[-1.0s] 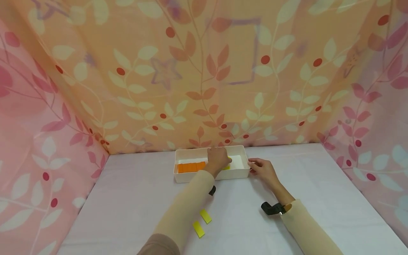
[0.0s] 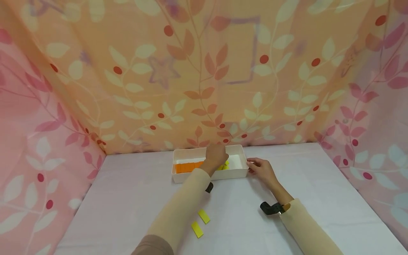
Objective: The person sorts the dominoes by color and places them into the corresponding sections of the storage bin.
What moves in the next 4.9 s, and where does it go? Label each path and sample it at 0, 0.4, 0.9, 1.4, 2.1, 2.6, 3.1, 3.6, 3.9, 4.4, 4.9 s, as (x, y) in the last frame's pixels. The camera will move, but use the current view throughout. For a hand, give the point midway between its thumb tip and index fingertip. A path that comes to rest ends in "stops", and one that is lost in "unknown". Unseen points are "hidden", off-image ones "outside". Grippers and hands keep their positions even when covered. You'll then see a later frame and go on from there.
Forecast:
yellow domino: (204, 216) (204, 216) (204, 216) (204, 216) (204, 216) (207, 219) (206, 219) (206, 219) (206, 211) (207, 198) (210, 182)
left hand: (223, 158) (223, 156) (223, 176) (210, 202) (204, 221) (206, 221) (205, 221) (205, 220) (207, 214) (207, 200) (210, 184)

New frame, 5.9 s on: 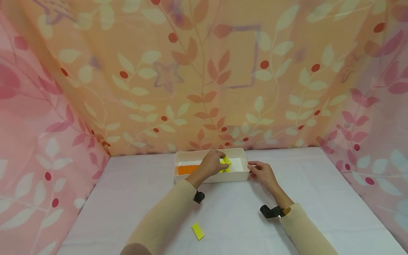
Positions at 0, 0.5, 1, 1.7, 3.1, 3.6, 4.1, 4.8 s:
yellow domino: (226, 161) (230, 161) (232, 160) (234, 167) stops
left hand: (227, 162) (229, 162) (233, 162) (233, 167) (215, 185) (200, 204) (196, 218) (198, 234)

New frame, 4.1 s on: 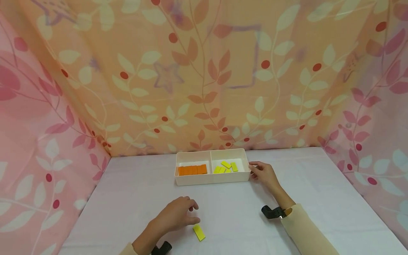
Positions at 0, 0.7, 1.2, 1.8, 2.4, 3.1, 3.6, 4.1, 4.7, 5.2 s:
yellow domino: (200, 232) (200, 231) (201, 232) (202, 233) (202, 231) (202, 220) (200, 201) (204, 189) (209, 179) (217, 170)
left hand: (197, 219) (199, 235) (200, 235) (201, 235) (199, 235) (203, 223) (202, 205) (206, 191) (211, 181) (219, 172)

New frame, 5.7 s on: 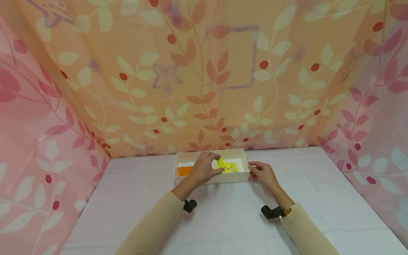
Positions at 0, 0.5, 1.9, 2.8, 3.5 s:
yellow domino: (221, 163) (223, 160) (239, 162) (241, 167) (241, 169)
left hand: (222, 165) (224, 162) (240, 165) (240, 171) (234, 156)

